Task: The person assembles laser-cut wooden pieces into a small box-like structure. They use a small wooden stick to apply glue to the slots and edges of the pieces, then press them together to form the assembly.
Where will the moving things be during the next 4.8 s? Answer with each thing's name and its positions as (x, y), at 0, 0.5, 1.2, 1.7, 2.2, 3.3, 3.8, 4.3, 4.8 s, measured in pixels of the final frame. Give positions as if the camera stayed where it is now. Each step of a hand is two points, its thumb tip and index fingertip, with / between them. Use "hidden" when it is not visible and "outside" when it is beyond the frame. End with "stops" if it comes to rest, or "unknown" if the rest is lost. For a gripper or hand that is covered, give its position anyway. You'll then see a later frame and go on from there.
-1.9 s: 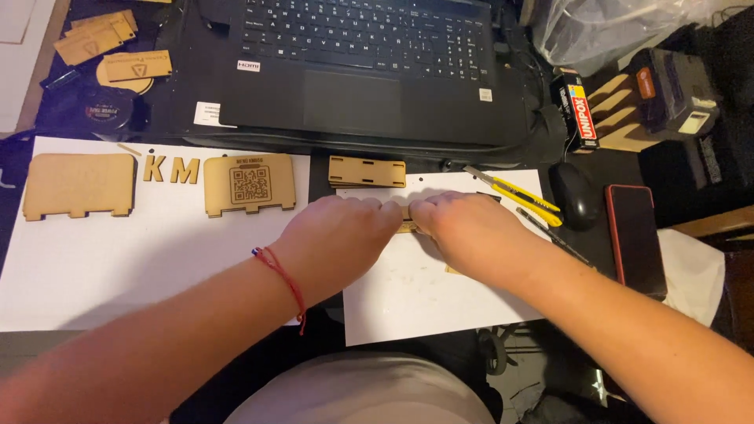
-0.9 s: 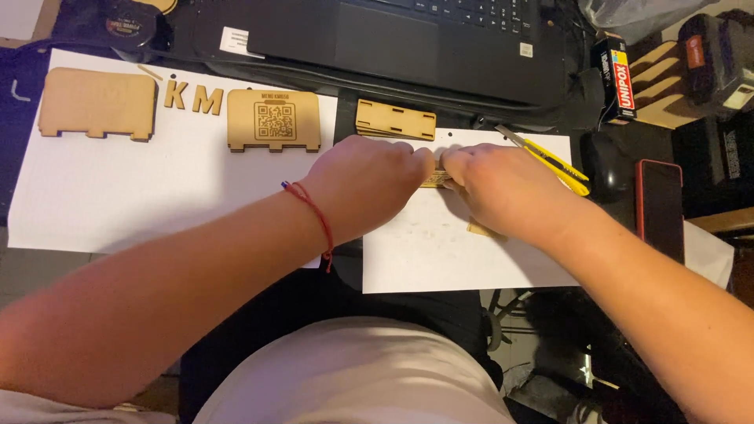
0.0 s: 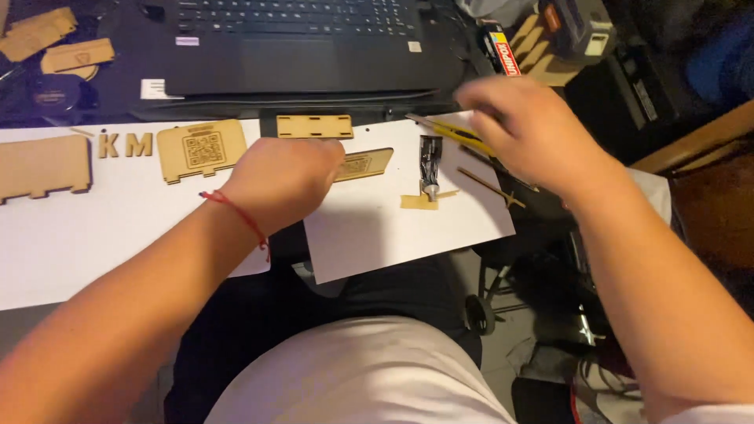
wooden QR code panel with slotted base: (357, 165) (351, 156) (307, 114) (313, 138) (383, 186) (438, 378) (380, 401) stops
sword-shaped wooden stick: (490, 188) (487, 183) (485, 183) (534, 152) (469, 222) (478, 351) (574, 381) (516, 370) (490, 344)
left hand: (308, 169)/(315, 177) (334, 153)/(303, 169) (286, 117)/(261, 145) (268, 119)/(277, 148) (351, 217)/(339, 266) outside/(464, 310) outside/(388, 349) outside/(402, 341) outside/(398, 331)
right hand: (474, 116)/(462, 104) (500, 198)/(493, 186) (500, 198)/(495, 189) (533, 169)/(536, 164) (445, 266)/(431, 220) (407, 412)/(419, 304) (508, 363)/(482, 328) (461, 322)/(458, 331) (441, 308)/(449, 322)

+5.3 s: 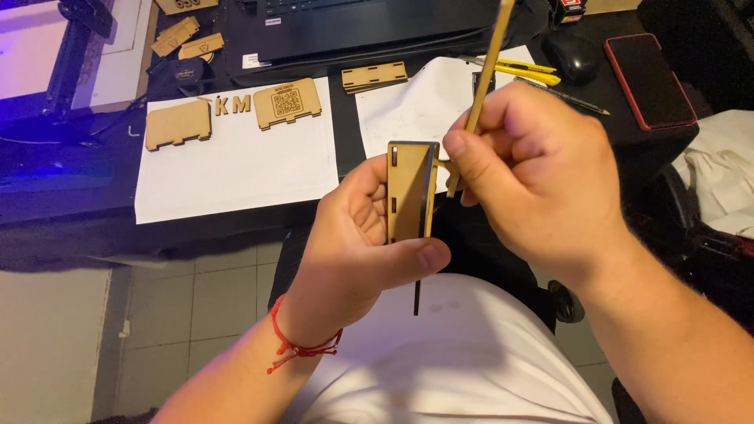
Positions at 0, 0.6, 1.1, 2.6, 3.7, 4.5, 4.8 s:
wooden QR code panel with slotted base: (411, 206) (409, 205) (397, 187) (361, 192) (384, 223) (462, 292) (471, 294)
sword-shaped wooden stick: (479, 97) (467, 127) (441, 173) (555, 199) (568, 206) (582, 235) (586, 235)
left hand: (445, 249)/(429, 168) (437, 243)/(424, 165) (410, 219)/(412, 161) (300, 162)/(399, 130) (332, 277)/(367, 132) (416, 387)/(407, 209) (431, 376)/(423, 212)
right hand: (454, 135)/(468, 152) (444, 165)/(464, 182) (431, 209)/(447, 225) (563, 202)/(537, 216) (474, 355)/(568, 193) (511, 367)/(573, 196) (517, 394)/(580, 193)

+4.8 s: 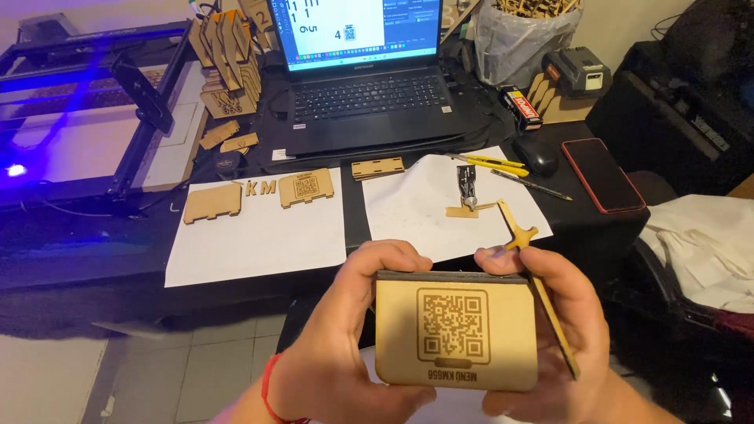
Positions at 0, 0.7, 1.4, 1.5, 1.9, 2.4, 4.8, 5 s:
wooden QR code panel with slotted base: (455, 330) (467, 344) (461, 310) (442, 278) (400, 192) stops
sword-shaped wooden stick: (537, 286) (541, 293) (541, 266) (552, 243) (582, 187) (533, 199) hidden (509, 195)
tabbed wooden panel engraved 656: (212, 203) (212, 203) (212, 203) (212, 203) (212, 203) (212, 203) (213, 188) (277, 214)
left hand: (425, 392)/(417, 266) (449, 412)/(432, 281) (438, 378)/(413, 224) (420, 331)/(398, 212) (390, 177)/(392, 184) (394, 176)/(393, 192) (209, 208)/(215, 169) (262, 237)/(276, 196)
right hand: (497, 419)/(532, 256) (519, 421)/(531, 265) (507, 386)/(546, 230) (517, 369)/(564, 204) (572, 244)/(594, 159) (525, 236)/(535, 175) unknown

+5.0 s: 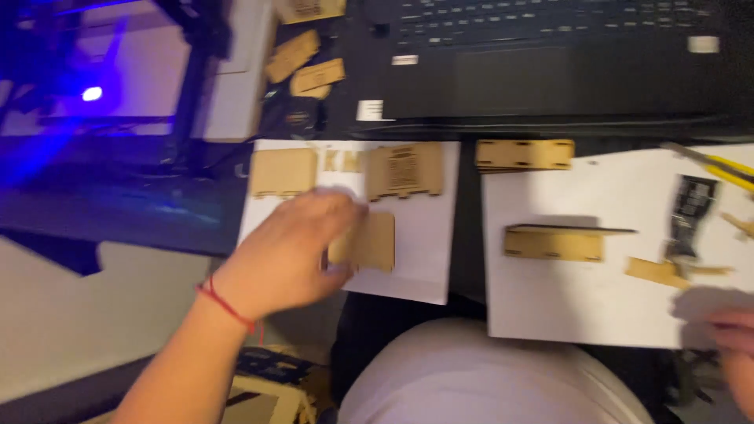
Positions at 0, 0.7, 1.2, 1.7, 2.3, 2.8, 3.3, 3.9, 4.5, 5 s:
sword-shaped wooden stick: (740, 224) (740, 224) (740, 224) (740, 224) (740, 224) (740, 224) (740, 224) outside outside outside
tabbed wooden panel engraved 656: (363, 240) (394, 231) stops
black glue tube: (689, 216) (692, 228) (667, 229) (702, 222) outside outside outside (677, 266) (683, 321) (693, 321)
left hand: (342, 272)/(364, 215) (559, 358)/(593, 337) (633, 335)/(623, 319) (619, 283)/(625, 279) outside outside outside (708, 297)/(649, 287) (702, 344)/(678, 324) (698, 348)/(683, 327)
right hand: (727, 341)/(713, 326) (741, 221)/(704, 194) (710, 201)/(680, 196) (748, 191)/(717, 188) (741, 333)/(716, 329) (698, 349)/(701, 370) outside outside outside outside

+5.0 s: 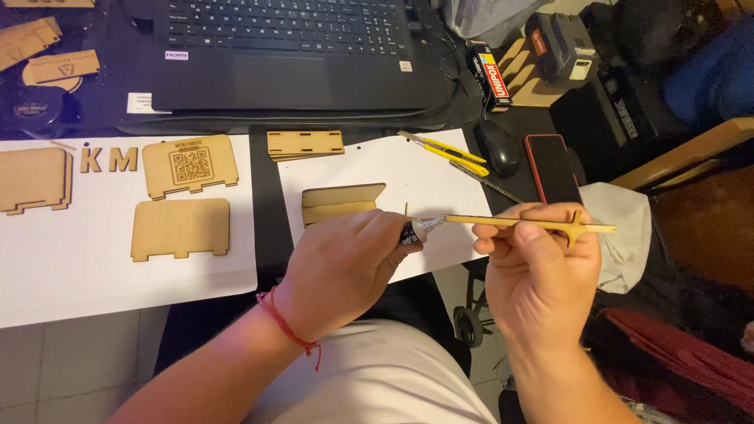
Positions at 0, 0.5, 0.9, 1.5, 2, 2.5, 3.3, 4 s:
sword-shaped wooden stick: (530, 224) (527, 232) (525, 239) (502, 230) (484, 230) (555, 212) (489, 239) (490, 247)
black glue tube: (411, 232) (410, 230) (411, 233) (403, 234) (391, 237) (294, 273) (403, 248) (405, 247)
left hand: (410, 242)/(402, 233) (410, 243)/(398, 236) (413, 243)/(381, 246) (392, 238)/(373, 246) (380, 241)/(365, 243) (307, 286)/(287, 268) (392, 254)/(389, 239) (392, 247)/(385, 245)
right hand: (523, 227)/(529, 223) (523, 233)/(529, 229) (519, 242)/(530, 238) (504, 232)/(509, 232) (495, 232)/(497, 225) (571, 222)/(568, 221) (493, 244)/(493, 243) (494, 252)/(501, 253)

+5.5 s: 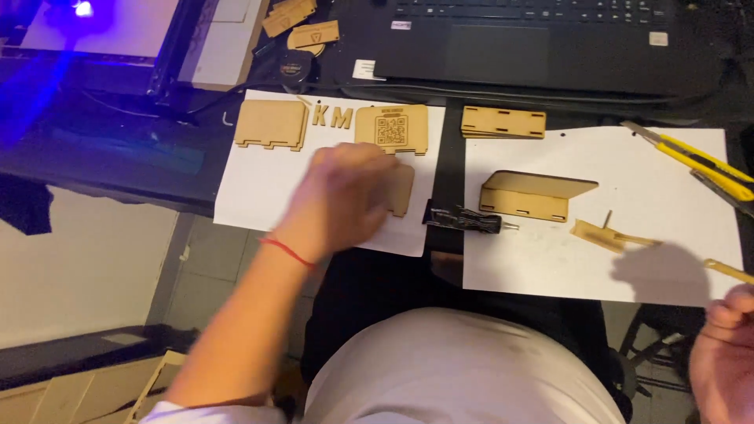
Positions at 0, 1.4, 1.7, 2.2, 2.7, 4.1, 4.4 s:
sword-shaped wooden stick: (736, 274) outside outside outside outside outside outside
tabbed wooden panel engraved 656: (386, 188) outside outside outside outside outside outside
left hand: (374, 207)/(385, 182) outside/(577, 392) outside outside outside outside outside

